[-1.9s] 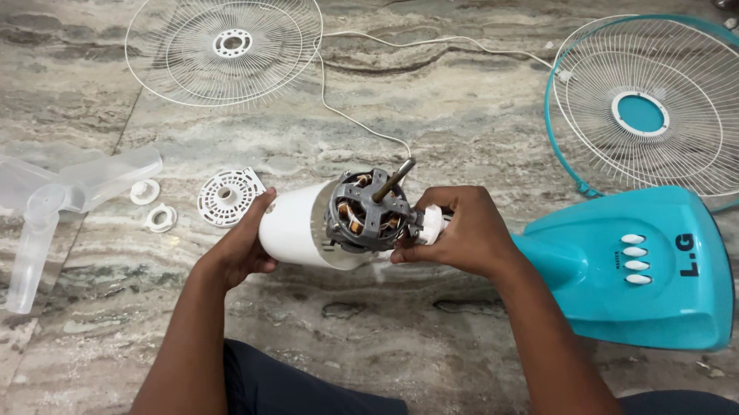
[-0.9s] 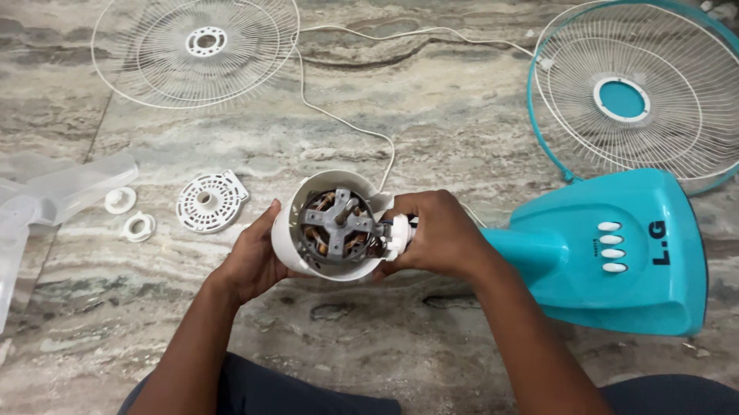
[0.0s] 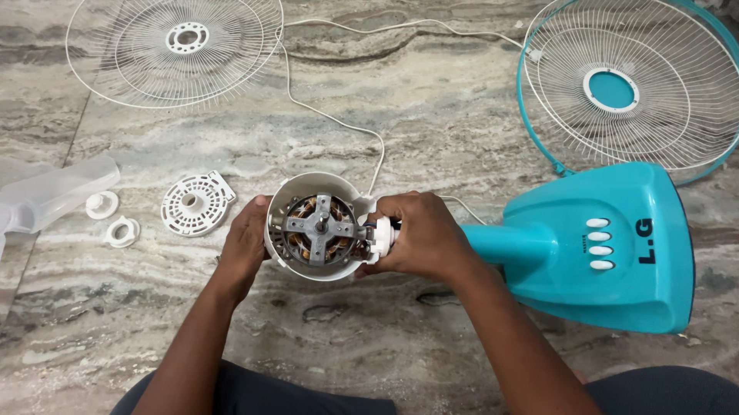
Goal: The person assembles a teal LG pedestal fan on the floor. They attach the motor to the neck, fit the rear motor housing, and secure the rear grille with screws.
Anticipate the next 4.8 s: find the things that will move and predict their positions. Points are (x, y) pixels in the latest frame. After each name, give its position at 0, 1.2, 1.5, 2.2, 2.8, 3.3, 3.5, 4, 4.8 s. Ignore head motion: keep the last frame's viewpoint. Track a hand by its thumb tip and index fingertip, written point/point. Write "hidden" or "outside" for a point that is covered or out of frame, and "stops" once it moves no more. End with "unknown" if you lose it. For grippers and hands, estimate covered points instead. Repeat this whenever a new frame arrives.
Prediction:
teal fan stand with motor: (531, 244) (525, 225) (523, 223) (528, 218) (528, 218) (531, 222) (535, 225) (534, 222) (542, 223)
white cup-shaped motor housing: (318, 227) (316, 215) (314, 219) (320, 223) (317, 219) (317, 220) (325, 215) (323, 222) (336, 237)
left hand: (259, 197)/(289, 205) (256, 195)/(290, 185) (254, 195)/(292, 191) (248, 196)/(291, 188) (256, 196)/(291, 204) (266, 208)/(287, 207) (276, 221)/(292, 203) (278, 230)/(286, 222) (294, 245)/(299, 233)
right hand: (360, 274)/(374, 227) (364, 244)/(382, 216) (368, 246)/(381, 219) (380, 244)/(385, 214) (382, 240)/(384, 208) (381, 239)/(389, 206) (382, 233)/(391, 205) (380, 238)/(388, 206) (388, 245)/(395, 212)

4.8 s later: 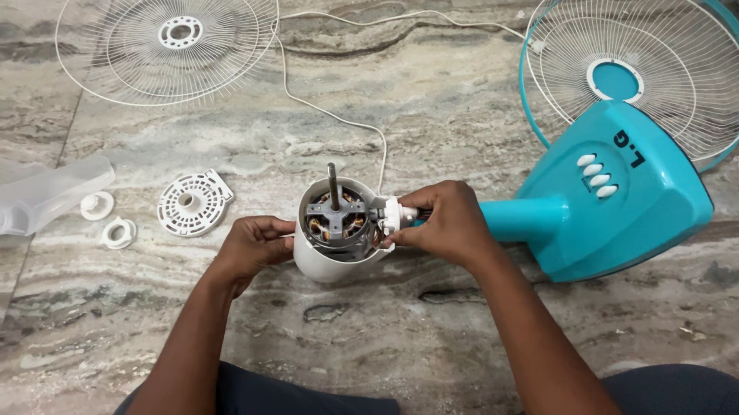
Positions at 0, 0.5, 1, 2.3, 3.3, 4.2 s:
teal fan stand with motor: (543, 218) (538, 209) (534, 217) (551, 226) (559, 234) (538, 235)
left hand: (294, 241)/(299, 230) (297, 235)/(301, 231) (290, 217)/(297, 214) (336, 275)/(322, 210) (344, 270)/(324, 212) (343, 275)/(317, 214)
right hand: (389, 241)/(396, 208) (391, 227)/(398, 196) (382, 232)/(391, 200) (401, 224)/(395, 207) (432, 249)/(424, 205) (426, 254)/(410, 214)

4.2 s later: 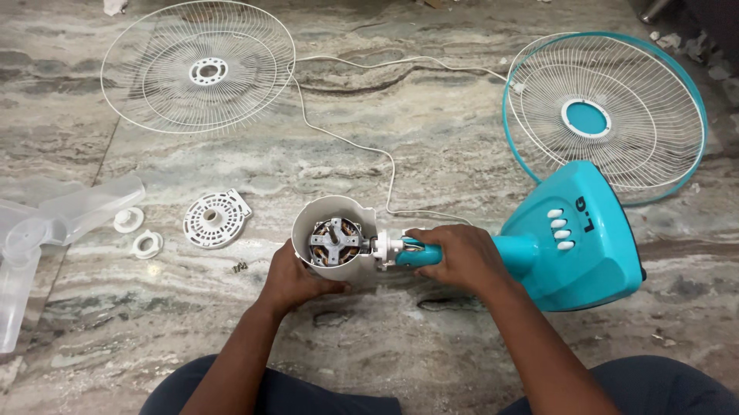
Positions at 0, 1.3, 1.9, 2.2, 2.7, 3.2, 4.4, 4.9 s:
white cup-shaped motor housing: (335, 242) (339, 255) (340, 266) (338, 266) (341, 261) stops
left hand: (346, 289)/(324, 233) (339, 308)/(334, 257) (342, 303)/(336, 258) (339, 301)/(332, 257) (342, 306)/(330, 246) (345, 304)/(330, 243) (332, 308)/(326, 256) (331, 306)/(322, 243)
right hand: (421, 270)/(407, 234) (420, 283)/(409, 238) (427, 292)/(416, 236) (421, 290)/(412, 238) (421, 291)/(410, 247) (418, 285)/(410, 247) (403, 286)/(413, 242) (402, 286)/(413, 232)

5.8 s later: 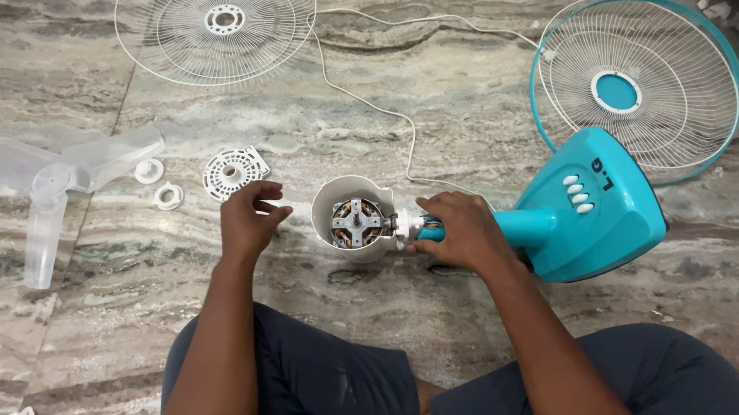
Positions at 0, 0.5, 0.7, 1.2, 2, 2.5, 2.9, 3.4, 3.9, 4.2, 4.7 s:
teal fan stand with motor: (533, 226) (532, 225) (532, 225) (533, 223) (519, 212) (504, 210) (506, 210) (510, 209) (510, 210) (514, 212) (518, 219)
white cup-shaped motor housing: (352, 220) (350, 221) (349, 220) (347, 219) (340, 214) (337, 215) (334, 215) (335, 214) (335, 215) (337, 217) (344, 221)
yellow-handled screwdriver: hidden hidden hidden hidden hidden hidden hidden (431, 269) (385, 270) stops
left hand: (290, 209)/(278, 188) (306, 222)/(306, 201) (319, 237)/(321, 203) (352, 268)/(341, 211) (348, 257)/(337, 196) (341, 260)/(332, 195) (342, 261)/(332, 196) (346, 263)/(328, 200) (347, 264)/(328, 196) (349, 264)/(330, 197) (356, 259)/(337, 194)
right hand: (412, 252)/(419, 203) (415, 257)/(416, 207) (416, 259)/(415, 205) (424, 243)/(425, 191) (550, 181)/(584, 175) (593, 170)/(589, 175) (608, 180)/(627, 174) (439, 285)/(429, 265) (399, 279)/(398, 264) (419, 248)/(423, 191) (434, 242)/(426, 211)

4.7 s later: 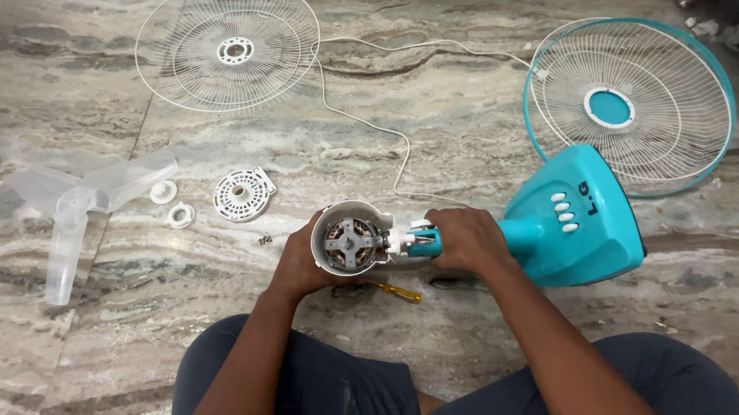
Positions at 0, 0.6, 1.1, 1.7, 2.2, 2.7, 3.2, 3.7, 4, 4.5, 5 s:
white perforated round motor cover: (242, 195) (242, 195) (242, 195) (245, 193) (243, 191) (291, 192) (324, 218) (333, 219) (346, 228) stops
left hand: (361, 275)/(342, 211) (353, 286)/(337, 210) (282, 253)/(270, 201) (260, 205)/(223, 177) (266, 211)/(223, 178) (304, 235)/(245, 150) (332, 268)/(303, 169) (339, 273)/(324, 174) (339, 281)/(339, 188) (340, 279)/(333, 195) (344, 274)/(326, 193)
right hand: (439, 258)/(430, 227) (437, 263)/(429, 224) (435, 260)/(430, 228) (436, 260)/(429, 226) (436, 262)/(428, 223) (436, 262)/(429, 224) (434, 262)/(429, 223) (435, 265)/(428, 223) (435, 264)/(428, 225) (433, 263)/(427, 223) (402, 269)/(403, 202)

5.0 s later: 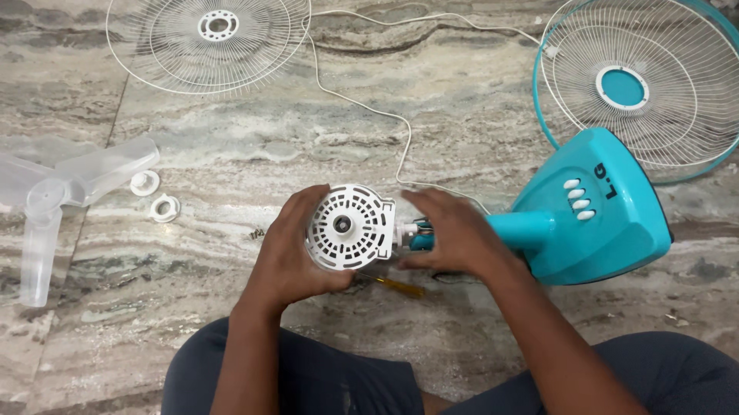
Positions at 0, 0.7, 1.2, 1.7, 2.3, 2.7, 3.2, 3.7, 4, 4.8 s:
left hand: (345, 273)/(325, 187) (344, 276)/(329, 188) (347, 280)/(327, 193) (324, 235)/(320, 200) (318, 210)/(319, 205) (325, 254)/(324, 196) (339, 275)/(328, 197) (335, 256)/(326, 196) (306, 223)/(323, 202) (341, 252)/(324, 192)
right hand: (406, 265)/(407, 194) (375, 262)/(391, 223) (372, 265)/(382, 213) (375, 265)/(383, 212) (379, 262)/(384, 213) (380, 262)/(388, 216) (380, 269)/(384, 188) (363, 269)/(379, 187) (363, 264)/(378, 187) (373, 270)/(380, 189)

